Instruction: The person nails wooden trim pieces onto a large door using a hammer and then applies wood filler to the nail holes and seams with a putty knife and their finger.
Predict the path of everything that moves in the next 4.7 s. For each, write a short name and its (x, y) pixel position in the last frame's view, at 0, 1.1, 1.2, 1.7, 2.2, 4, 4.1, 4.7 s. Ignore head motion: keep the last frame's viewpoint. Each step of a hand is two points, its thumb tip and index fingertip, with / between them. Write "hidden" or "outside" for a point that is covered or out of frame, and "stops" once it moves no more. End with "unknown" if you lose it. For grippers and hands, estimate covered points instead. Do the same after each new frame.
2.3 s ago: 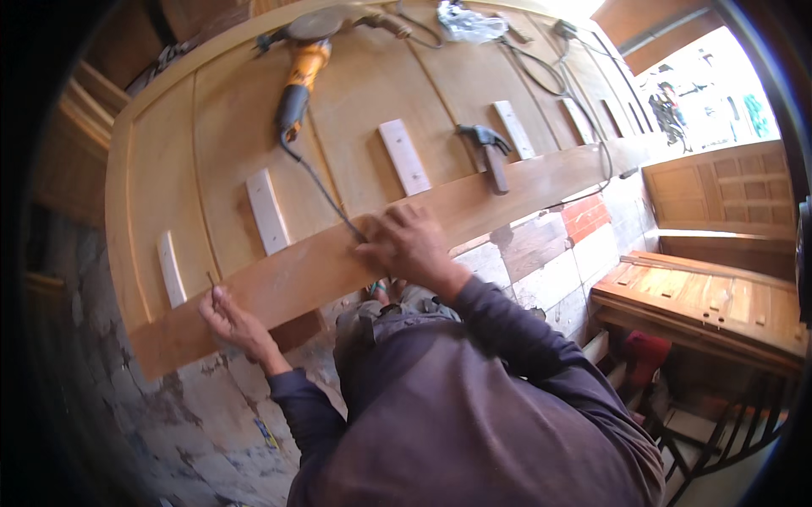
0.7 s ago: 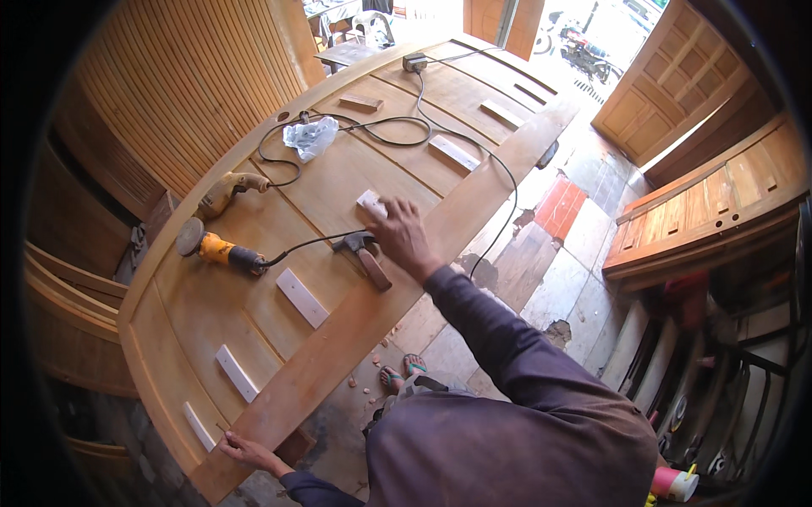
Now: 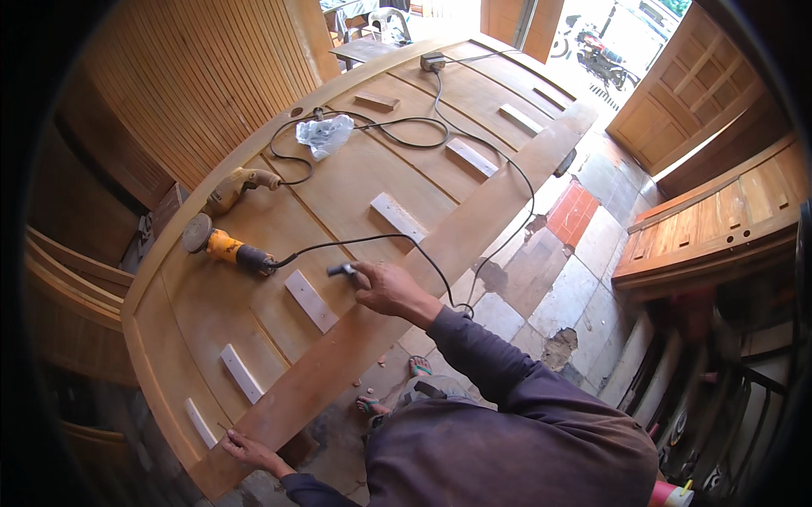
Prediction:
claw hammer with wooden handle: (355, 278) (329, 337) (333, 331) (317, 353) (318, 338) (237, 349) (235, 349) (242, 342)
long dark nail: (223, 427) (250, 416) (254, 410) (233, 381) (233, 356) stops
left hand: (228, 432)/(232, 432) (248, 423)/(252, 418) (252, 418)/(255, 415) (231, 388)/(232, 392) (229, 363)/(229, 366) stops
right hand: (364, 290)/(356, 263) (330, 353)/(332, 333) (335, 348)/(337, 331) (315, 373)/(317, 366) (317, 359)/(321, 349) (242, 366)/(240, 353) (240, 366)/(238, 354) (243, 357)/(247, 346)

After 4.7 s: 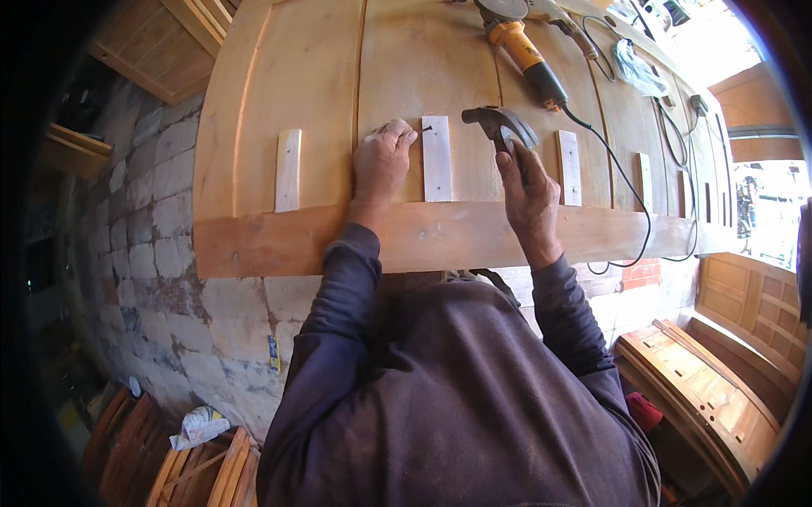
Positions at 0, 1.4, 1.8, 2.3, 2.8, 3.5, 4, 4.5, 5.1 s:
claw hammer with wooden handle: (506, 141) (476, 132) (492, 134) (470, 139) (460, 135) (496, 129) (472, 139) (483, 122) (496, 125)
right hand: (503, 156)/(509, 149) (475, 151)/(482, 139) (490, 150)/(498, 138) (469, 155)/(476, 147) (455, 157)/(465, 139) (492, 148)/(500, 137) (471, 156)/(479, 148) (479, 144)/(490, 132) (493, 145)/(500, 133)

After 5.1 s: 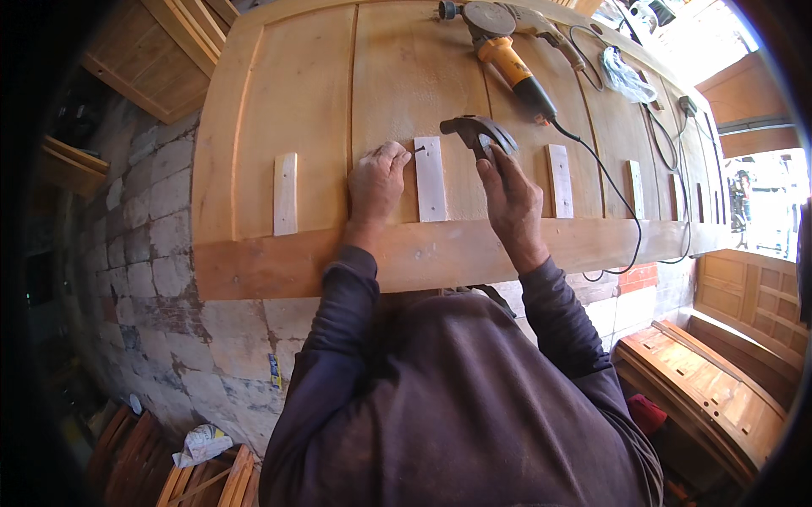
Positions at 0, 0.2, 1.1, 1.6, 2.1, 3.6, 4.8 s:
claw hammer with wooden handle: (486, 146) (477, 155) (479, 151) (485, 164) (510, 189) (504, 192) (466, 222)
long dark nail: (417, 150) (420, 155) (419, 157) (418, 152) (395, 133) (424, 205) (425, 208)
left hand: (408, 155)/(401, 159) (410, 157)/(403, 160) (412, 160)/(404, 163) (408, 154)/(401, 158) (389, 144)/(385, 148) (416, 208)/(407, 204) (419, 211)/(410, 211)
right hand: (483, 165)/(489, 153) (474, 173)/(479, 164) (466, 172)/(475, 161) (485, 180)/(491, 167) (505, 205)/(504, 193) (497, 205)/(498, 190) (463, 244)/(471, 228)

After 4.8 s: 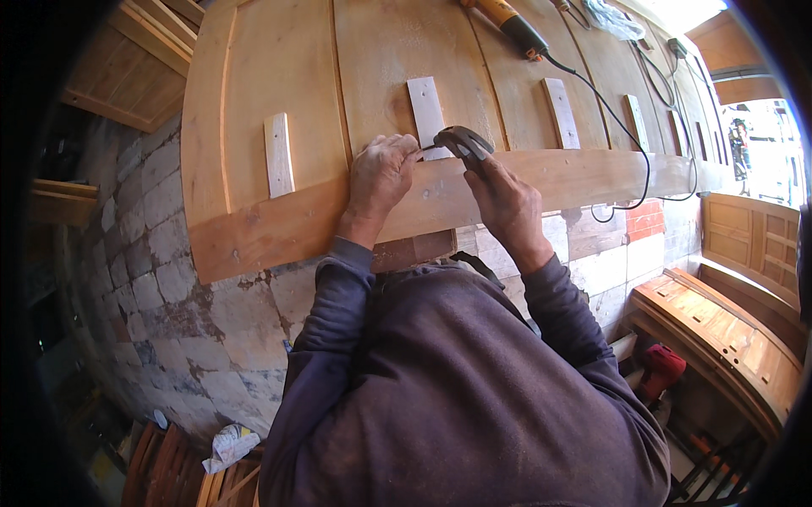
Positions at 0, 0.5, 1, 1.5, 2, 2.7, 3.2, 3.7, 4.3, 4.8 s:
claw hammer with wooden handle: (472, 155) (496, 144) (489, 151) (485, 159) (486, 147) (525, 136) (532, 138) (466, 158) (446, 159) (435, 162)
long dark nail: (426, 148) (428, 147) (428, 148) (428, 148) (428, 147) (265, 230) (270, 210) (265, 196) (246, 159) (241, 156)
left hand: (421, 152)/(412, 153) (422, 152)/(412, 153) (421, 150)/(411, 151) (421, 151)/(411, 154) (420, 150)/(411, 154) (265, 238)/(269, 243) (268, 221)/(270, 224) (256, 202)/(260, 208) (239, 168)/(244, 170) (236, 166)/(239, 167)
right hand: (472, 177)/(478, 160) (488, 168)/(495, 148) (485, 174)/(492, 152) (473, 182)/(482, 164) (485, 171)/(493, 150) (525, 150)/(522, 136) (518, 152)/(524, 142) (450, 167)/(460, 156) (428, 173)/(449, 161) (418, 176)/(438, 165)

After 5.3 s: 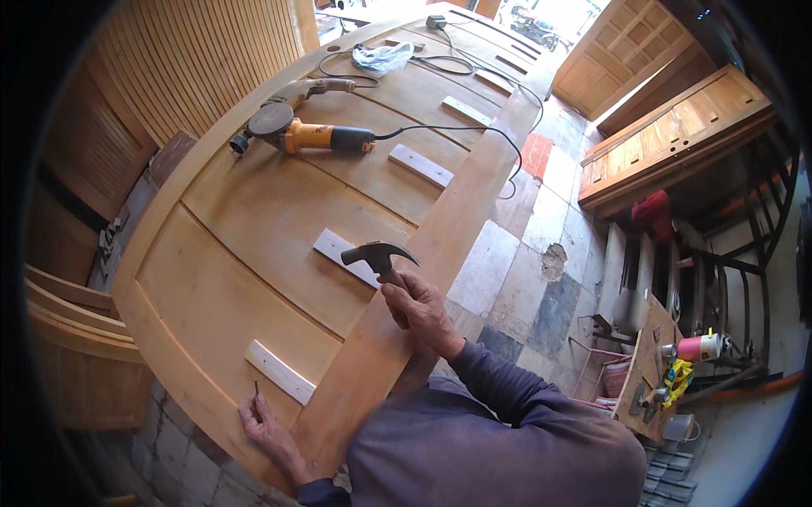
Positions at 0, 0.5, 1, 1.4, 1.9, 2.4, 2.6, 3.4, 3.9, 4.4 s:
claw hammer with wooden handle: (388, 275) (368, 283) (362, 287) (345, 305) (281, 348) (284, 351) (279, 337) (287, 353) (279, 345) (281, 332)
long dark nail: (256, 389) (254, 354) (264, 362) (264, 363) (265, 361) (266, 361) (265, 363) (264, 364) (264, 364) (258, 361)
left hand: (255, 400)/(258, 401) (252, 365)/(248, 368) (260, 371)/(258, 375) (261, 370)/(257, 374) (262, 370)/(258, 372) (264, 369)/(260, 375) (263, 369)/(261, 377) stops
right hand: (384, 293)/(379, 289) (373, 298)/(368, 292) (367, 302)/(363, 293) (351, 322)/(346, 305) (295, 364)/(289, 348) (295, 363)/(288, 348) (293, 355)/(284, 338) (298, 364)/(291, 348) (290, 366)/(279, 348) (292, 350)/(285, 329)

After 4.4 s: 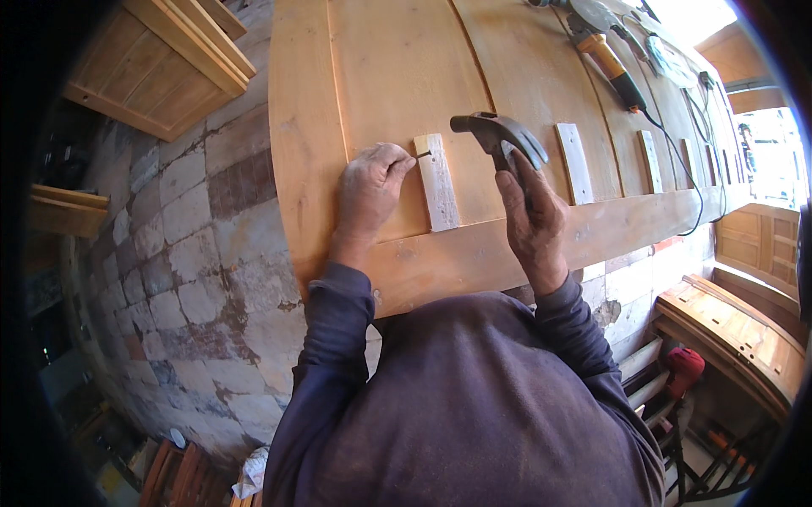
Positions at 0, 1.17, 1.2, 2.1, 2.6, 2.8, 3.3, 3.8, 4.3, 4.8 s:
claw hammer with wooden handle: (506, 155) (502, 173) (493, 173) (483, 169) (471, 171) (496, 171) (524, 184) (532, 201) (529, 201) (495, 225)
long dark nail: (422, 155) (428, 161) (430, 161) (425, 162) (425, 162) (425, 161) (424, 162) (424, 211) stops
left hand: (412, 161)/(404, 162) (418, 167)/(406, 170) (418, 166)/(407, 169) (417, 165)/(407, 164) (418, 165)/(406, 168) (417, 165)/(406, 168) (414, 165)/(405, 168) (410, 216)/(403, 219) (421, 217)/(412, 218) (419, 213)/(411, 216)
right hand: (501, 178)/(510, 156) (476, 193)/(486, 168) (472, 196)/(480, 173) (483, 192)/(488, 172) (471, 196)/(479, 176) (478, 193)/(490, 170) (524, 205)/(527, 185) (534, 218)/(533, 198) (530, 219)/(531, 197) (494, 244)/(499, 222)

